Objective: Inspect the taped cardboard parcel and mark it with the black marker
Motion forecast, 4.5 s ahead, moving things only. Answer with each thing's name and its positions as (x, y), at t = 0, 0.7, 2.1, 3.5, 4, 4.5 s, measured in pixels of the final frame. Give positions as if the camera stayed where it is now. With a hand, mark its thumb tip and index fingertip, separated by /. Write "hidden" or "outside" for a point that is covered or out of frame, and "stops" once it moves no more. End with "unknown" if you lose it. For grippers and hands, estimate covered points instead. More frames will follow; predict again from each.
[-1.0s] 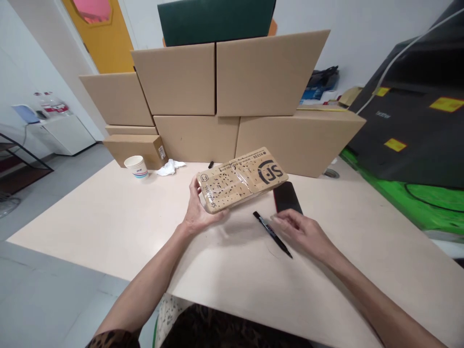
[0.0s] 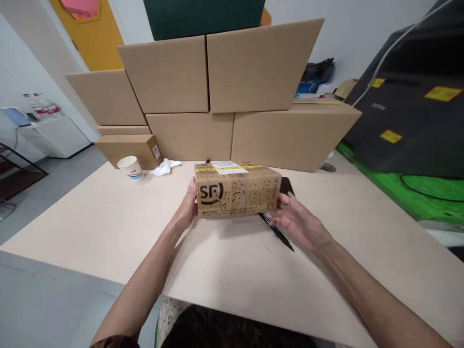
taped SF cardboard parcel: (237, 189) (225, 193) (228, 181) (236, 178) (247, 174) (229, 177)
right hand: (283, 195)/(265, 192) (268, 217)/(259, 191) (252, 196)/(256, 168) unknown

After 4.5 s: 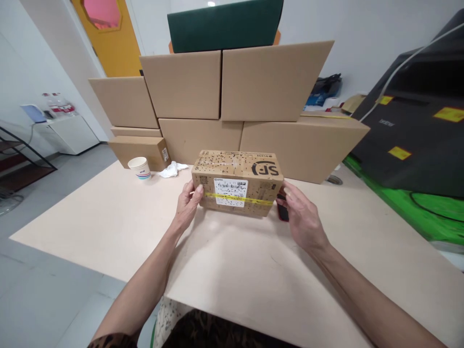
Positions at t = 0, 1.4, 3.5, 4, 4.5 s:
taped SF cardboard parcel: (237, 183) (246, 189) (274, 196) (247, 200) (243, 198)
left hand: (201, 186)/(205, 178) (208, 192)/(208, 174) (201, 185)/(229, 193) (206, 190)/(214, 183) (207, 190)/(214, 183)
right hand: (285, 193)/(275, 179) (289, 182)/(276, 179) unknown

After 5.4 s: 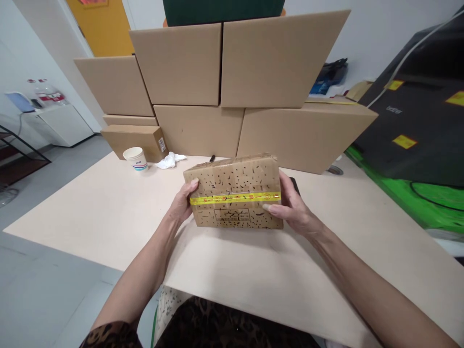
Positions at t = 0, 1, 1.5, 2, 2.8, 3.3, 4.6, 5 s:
taped SF cardboard parcel: (234, 193) (242, 193) (244, 181) (243, 185) (241, 179) (248, 185) (240, 185) (241, 187)
left hand: (199, 180)/(206, 172) (203, 180)/(202, 161) (201, 178)/(203, 160) (202, 181)/(202, 162) (210, 186)/(212, 166) (212, 190)/(216, 170) (201, 177)/(207, 171) (194, 174)/(208, 163)
right hand: (266, 204)/(268, 167) (257, 220)/(284, 173) (257, 215)/(283, 162) unknown

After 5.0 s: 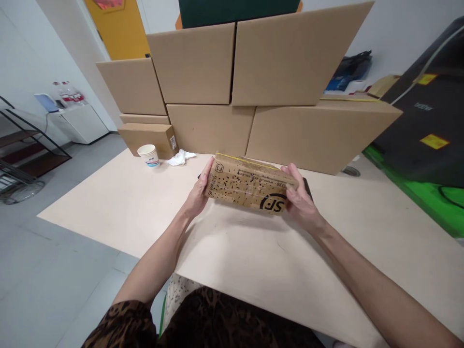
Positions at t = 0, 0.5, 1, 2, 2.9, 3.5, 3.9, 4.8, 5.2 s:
taped SF cardboard parcel: (250, 185) (244, 181) (234, 179) (245, 182) (185, 147) (188, 148) (204, 159) (245, 179) (252, 186)
black marker: (199, 176) hidden hidden hidden hidden hidden hidden (397, 178) (359, 207)
left hand: (204, 170)/(217, 160) (193, 168)/(204, 160) (178, 163)/(194, 152) (209, 193)/(207, 157) (164, 165)/(154, 151) (164, 169)/(155, 153) (185, 177)/(169, 148) (225, 204)/(207, 161) (228, 212)/(216, 163)
right hand: (285, 189)/(289, 163) (286, 179)/(274, 170) (250, 225)/(277, 176) (264, 221)/(293, 172) (255, 184)/(251, 181) unknown

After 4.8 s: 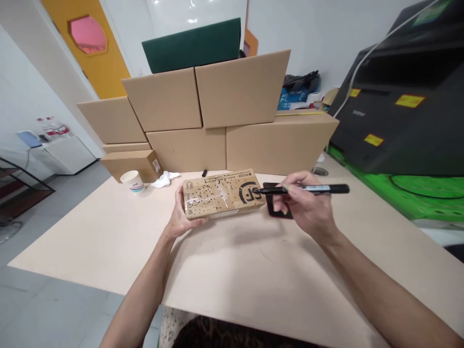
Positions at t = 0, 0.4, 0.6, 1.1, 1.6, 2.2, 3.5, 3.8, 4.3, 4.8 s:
taped SF cardboard parcel: (223, 194) (230, 201) (233, 203) (234, 203) (235, 204) (235, 203) (237, 204) (237, 204) (239, 200) (234, 196)
black marker: (303, 189) (267, 208) (256, 212) (262, 211) hidden hidden (245, 223) (249, 218) hidden (257, 258)
left hand: (207, 222)/(187, 182) (210, 230)/(195, 184) (211, 232)/(196, 185) (213, 233)/(197, 186) (214, 233)/(198, 186) (214, 232)/(198, 186) (215, 233)/(199, 186) (217, 233)/(199, 186) (218, 230)/(199, 184) (218, 227)/(196, 182)
right hand: (286, 184)/(286, 185) (261, 203)/(266, 207) (262, 204)/(262, 211) (264, 200)/(266, 209) (261, 197)/(266, 205) (267, 204)/(271, 216) (254, 210)/(256, 218) (254, 202)/(256, 209) (273, 240)/(269, 251) (281, 237)/(268, 240)

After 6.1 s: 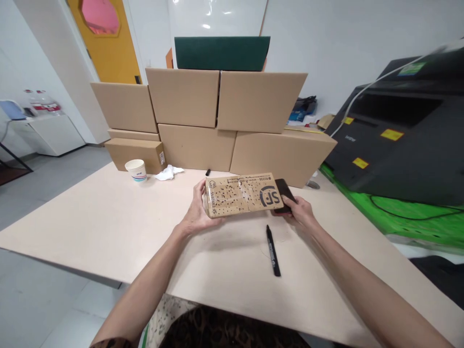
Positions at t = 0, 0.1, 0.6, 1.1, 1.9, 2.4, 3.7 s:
taped SF cardboard parcel: (243, 194) (244, 195) (241, 194) (231, 196) (240, 195) stops
black smartphone with red edge: (292, 192) (292, 192) (301, 203) (271, 203) (261, 203) stops

